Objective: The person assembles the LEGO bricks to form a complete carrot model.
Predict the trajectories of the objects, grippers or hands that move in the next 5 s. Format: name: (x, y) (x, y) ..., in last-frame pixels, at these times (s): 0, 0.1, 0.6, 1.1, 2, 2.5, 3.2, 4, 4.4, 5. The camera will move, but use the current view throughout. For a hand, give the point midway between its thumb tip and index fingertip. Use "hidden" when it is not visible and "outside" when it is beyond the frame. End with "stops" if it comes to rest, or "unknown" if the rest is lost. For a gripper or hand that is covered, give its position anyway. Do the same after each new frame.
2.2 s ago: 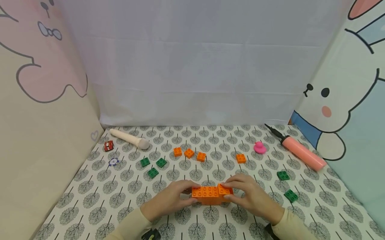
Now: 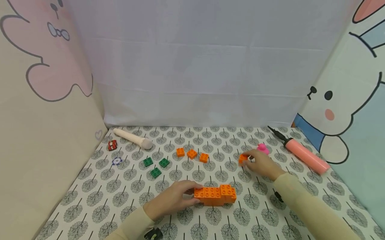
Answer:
orange square brick: (243, 159) (240, 158) (222, 175) (216, 187) (215, 190) stops
left hand: (201, 195) (201, 195) (201, 194) (201, 195) (201, 195) (200, 195) (200, 195) (191, 165) (183, 153) (182, 153)
right hand: (240, 159) (238, 158) (220, 174) (213, 188) (214, 190) (213, 192) (217, 189) (226, 193) stops

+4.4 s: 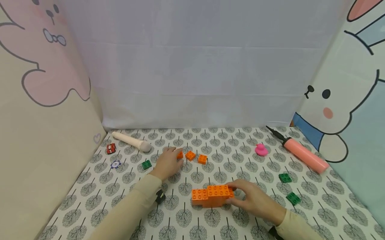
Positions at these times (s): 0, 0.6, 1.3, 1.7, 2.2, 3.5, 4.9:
orange square brick: (180, 155) (181, 155) (202, 186) (201, 191) stops
left hand: (181, 154) (181, 154) (201, 186) (202, 191) (203, 192) (203, 194) (192, 155)

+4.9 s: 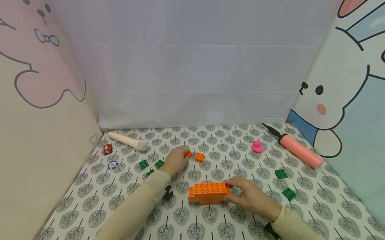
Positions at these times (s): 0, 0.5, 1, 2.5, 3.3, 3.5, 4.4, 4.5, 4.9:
orange square brick: (189, 154) (187, 153) (204, 174) (216, 184) stops
left hand: (189, 154) (188, 152) (204, 173) (218, 187) (216, 187) (216, 188) (200, 157) stops

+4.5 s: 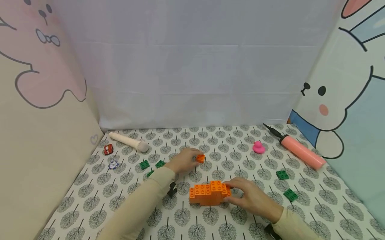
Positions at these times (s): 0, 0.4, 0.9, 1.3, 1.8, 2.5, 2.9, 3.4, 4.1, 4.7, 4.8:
orange square brick: (200, 158) (199, 160) (197, 171) (203, 182) (204, 186) stops
left hand: (201, 159) (200, 159) (199, 170) (205, 183) (205, 187) (206, 188) (206, 188) (207, 189) (167, 170) (153, 175) (153, 175)

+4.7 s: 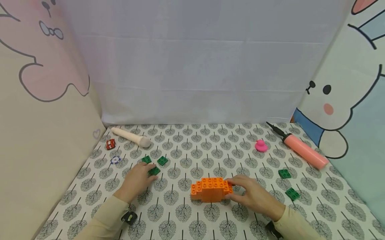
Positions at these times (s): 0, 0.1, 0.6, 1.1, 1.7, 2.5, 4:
green square brick: (154, 171) (154, 171) (159, 169) (177, 169) (199, 181) stops
left hand: (155, 171) (154, 171) (159, 168) (177, 169) (199, 182) (202, 183) (163, 160)

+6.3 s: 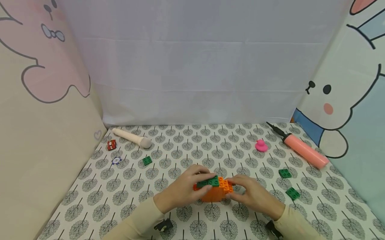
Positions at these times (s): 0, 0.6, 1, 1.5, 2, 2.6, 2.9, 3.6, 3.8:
green square brick: (293, 193) (293, 193) (293, 193) (293, 193) (293, 193) (293, 193) (293, 192) (287, 185) (276, 176)
right hand: (223, 188) (223, 188) (223, 187) (224, 187) (237, 185) (290, 193) (290, 193) (283, 186) (273, 178)

